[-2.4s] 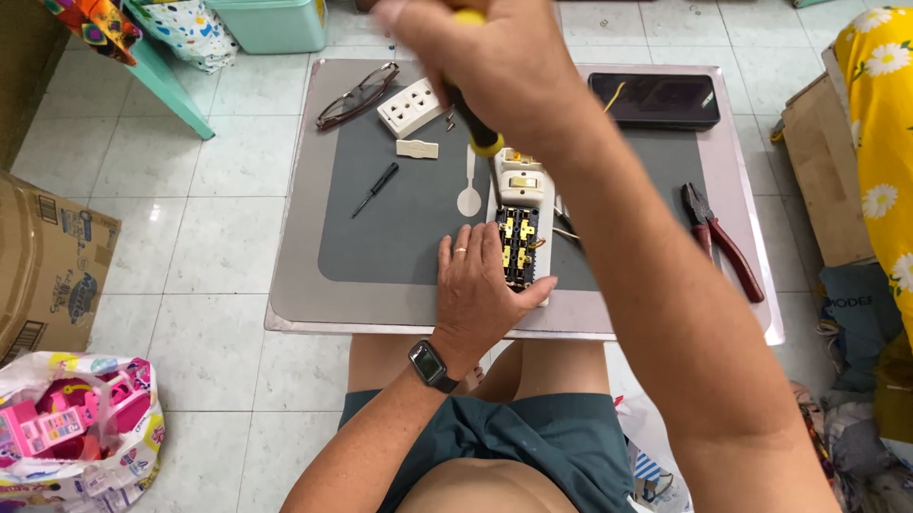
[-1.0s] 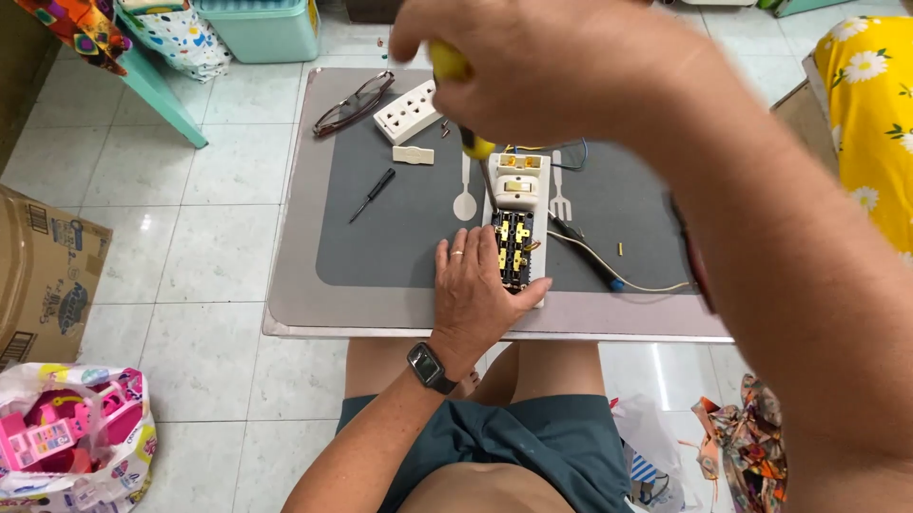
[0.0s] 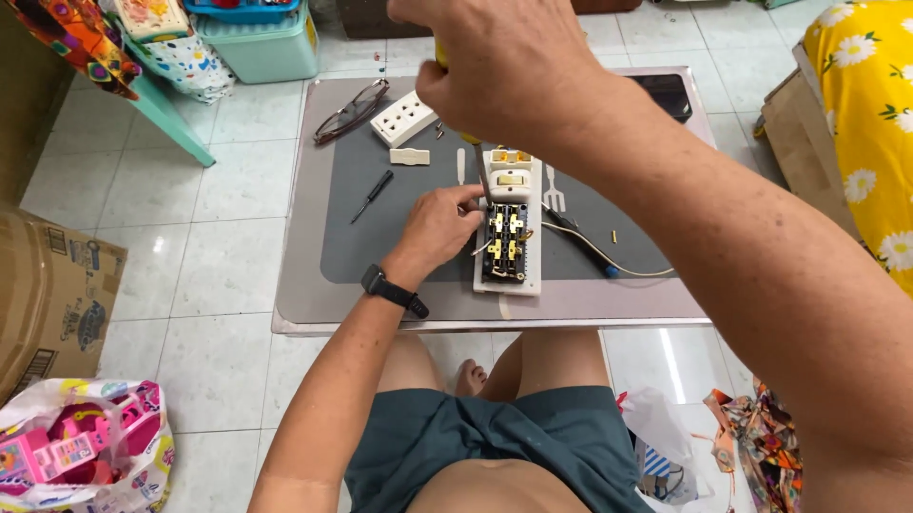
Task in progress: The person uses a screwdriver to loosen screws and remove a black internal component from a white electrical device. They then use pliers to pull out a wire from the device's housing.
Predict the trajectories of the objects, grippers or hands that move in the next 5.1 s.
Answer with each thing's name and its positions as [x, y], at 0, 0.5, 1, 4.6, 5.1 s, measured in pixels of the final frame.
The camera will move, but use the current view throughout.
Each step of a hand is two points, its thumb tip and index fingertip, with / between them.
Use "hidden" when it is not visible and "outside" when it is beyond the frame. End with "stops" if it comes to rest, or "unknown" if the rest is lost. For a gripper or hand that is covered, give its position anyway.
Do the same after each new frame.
yellow and black screwdriver: [472, 140] [544, 116] [628, 89] [460, 126] [459, 121]
left hand: [473, 213]/[491, 197] [484, 205]/[480, 217] [488, 206]/[487, 202] [478, 207]/[484, 209] [482, 201]/[494, 193]

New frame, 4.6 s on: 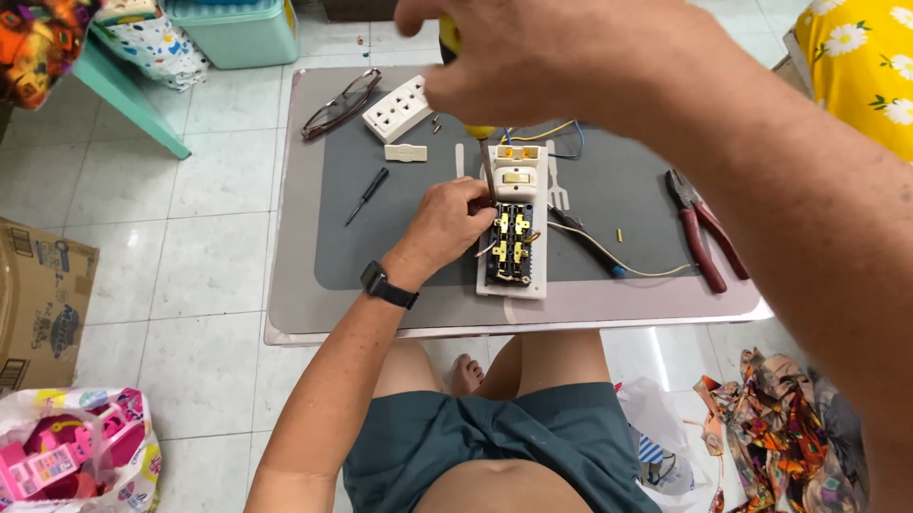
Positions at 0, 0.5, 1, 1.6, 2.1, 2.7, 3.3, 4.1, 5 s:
yellow and black screwdriver: [479, 131] [480, 126] [715, 129] [696, 248] [656, 241] [609, 230] [580, 218] [549, 205] [560, 201]
left hand: [485, 209]/[492, 211] [490, 203]/[501, 194] [495, 204]/[485, 217] [507, 201]/[500, 206] [533, 276]/[515, 216] [524, 305]/[518, 231] stops
right hand: [467, 76]/[411, 32] [446, 65]/[437, 29] [769, 75]/[836, 47] [704, 197]/[775, 159] [634, 190]/[698, 167] [570, 210]/[630, 139] [539, 150]/[617, 135] [528, 127]/[515, 97] [506, 141]/[534, 119]

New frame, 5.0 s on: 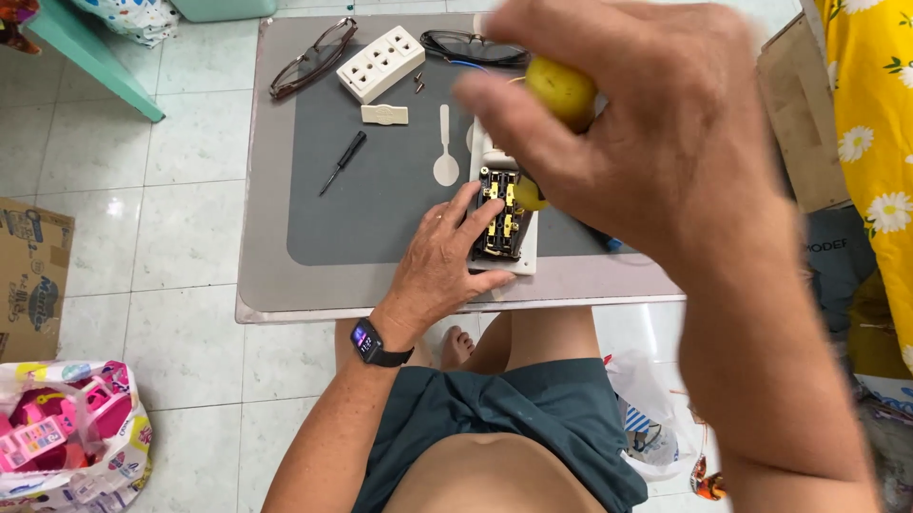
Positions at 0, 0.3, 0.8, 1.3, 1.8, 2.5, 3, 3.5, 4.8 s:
yellow and black screwdriver: [539, 164] [549, 199] [560, 202] [586, 199] [573, 195] [593, 201] [616, 188] [613, 218] hidden
left hand: [508, 278]/[498, 203] [506, 279]/[498, 204] [504, 279]/[496, 203] [506, 280]/[495, 204] [505, 280]/[496, 204] [507, 278]/[493, 204] [515, 274]/[518, 237] [517, 259]/[505, 261] [495, 201]/[478, 197]
right hand: [476, 89]/[510, 62] [555, 172]/[499, 116] [541, 201]/[494, 138] [535, 161]/[540, 68] [579, 162]/[482, 126] [588, 168]/[506, 82] [580, 202]/[516, 90] [550, 193]/[598, 72] unknown

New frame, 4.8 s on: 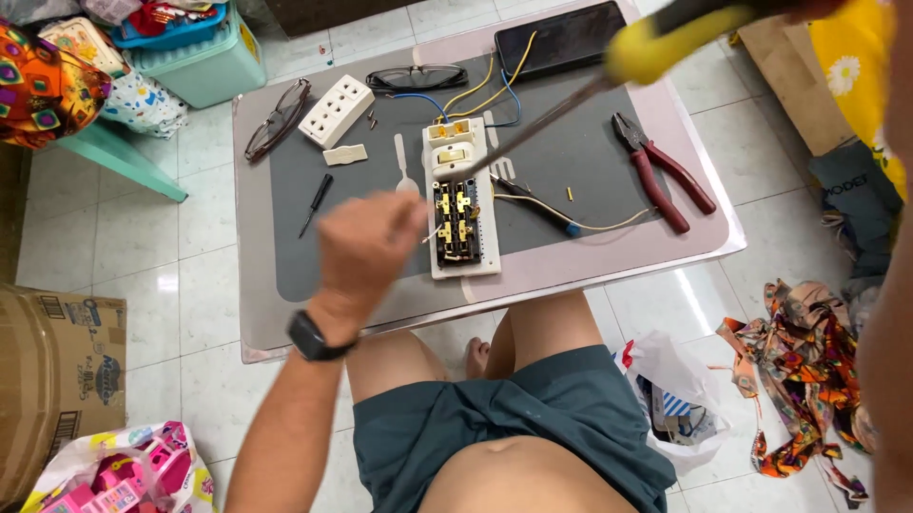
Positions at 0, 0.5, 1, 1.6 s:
yellow and black screwdriver: hidden [706, 235] [654, 164] [470, 113]
left hand: [430, 209]/[417, 208] [391, 138]/[377, 151] [410, 210]/[416, 197] [425, 190]/[433, 188]

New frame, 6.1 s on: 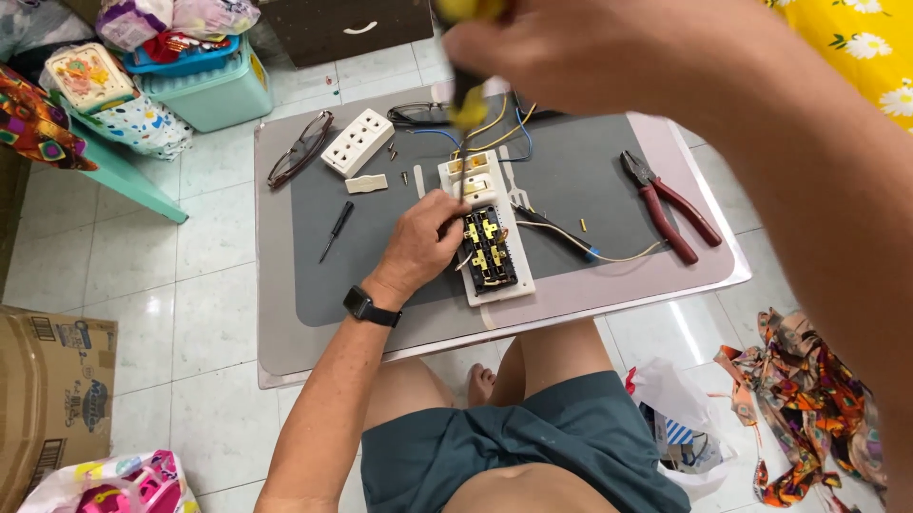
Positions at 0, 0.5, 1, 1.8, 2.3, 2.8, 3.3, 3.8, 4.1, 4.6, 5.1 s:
yellow and black screwdriver: [466, 103] [655, 198] [609, 222] stops
black socket component with brass contacts: [488, 248] [488, 248] [488, 248] [496, 249] [493, 251] [500, 250] [482, 249] [470, 240] [455, 234] [425, 239] [424, 234]
left hand: [458, 221]/[468, 210] [463, 223]/[468, 225] [462, 227]/[471, 217] [463, 235]/[461, 231] [462, 238]/[468, 232] [402, 190]/[400, 187] [472, 217]/[440, 207] [496, 270]/[451, 207] [478, 262]/[435, 205] [442, 265]/[401, 202] [420, 245]/[405, 217]
right hand: [491, 37]/[487, 50] [715, 219]/[744, 208] [555, 292]/[583, 251] [496, 280]/[525, 230] [497, 283]/[521, 238] [498, 280]/[527, 236] [485, 298]/[524, 241] [494, 269]/[500, 247] [491, 252]/[488, 247] [481, 250]/[486, 245] [451, 249]/[457, 255]

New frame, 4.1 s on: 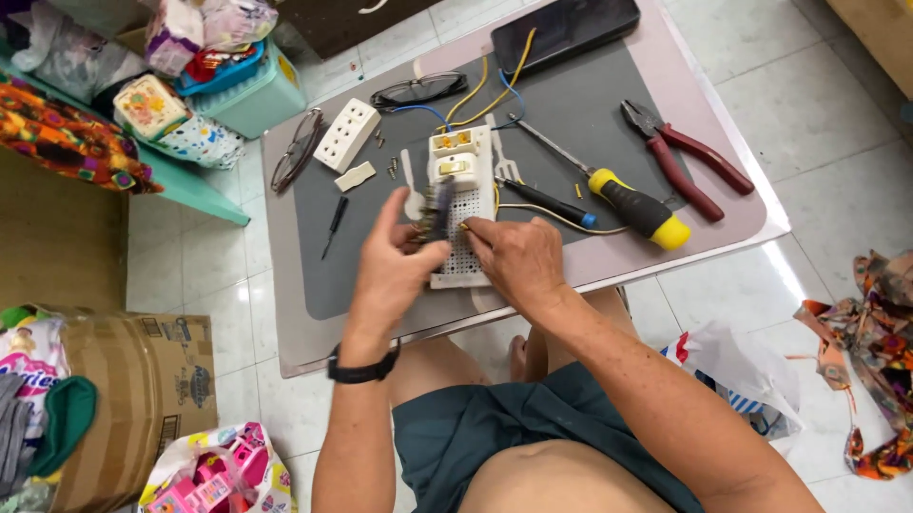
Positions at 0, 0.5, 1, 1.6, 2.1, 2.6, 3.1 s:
black socket component with brass contacts: [437, 217] [407, 224] [410, 218] [424, 237] [430, 244] [413, 244] [406, 242]
white perforated switch board with wires: [462, 207] [462, 207] [454, 204] [450, 195] [441, 204] stops
left hand: [446, 246]/[405, 190] [415, 251]/[372, 191] [398, 232]/[388, 204] [445, 268]/[378, 213] [442, 272]/[387, 223] [430, 273]/[373, 218] [427, 275]/[364, 216]
right hand: [468, 232]/[465, 227] [458, 232]/[461, 225] [429, 233]/[437, 238] [442, 231]/[449, 240] [442, 238]/[431, 232] [435, 238]/[437, 235] [427, 243]/[438, 238]

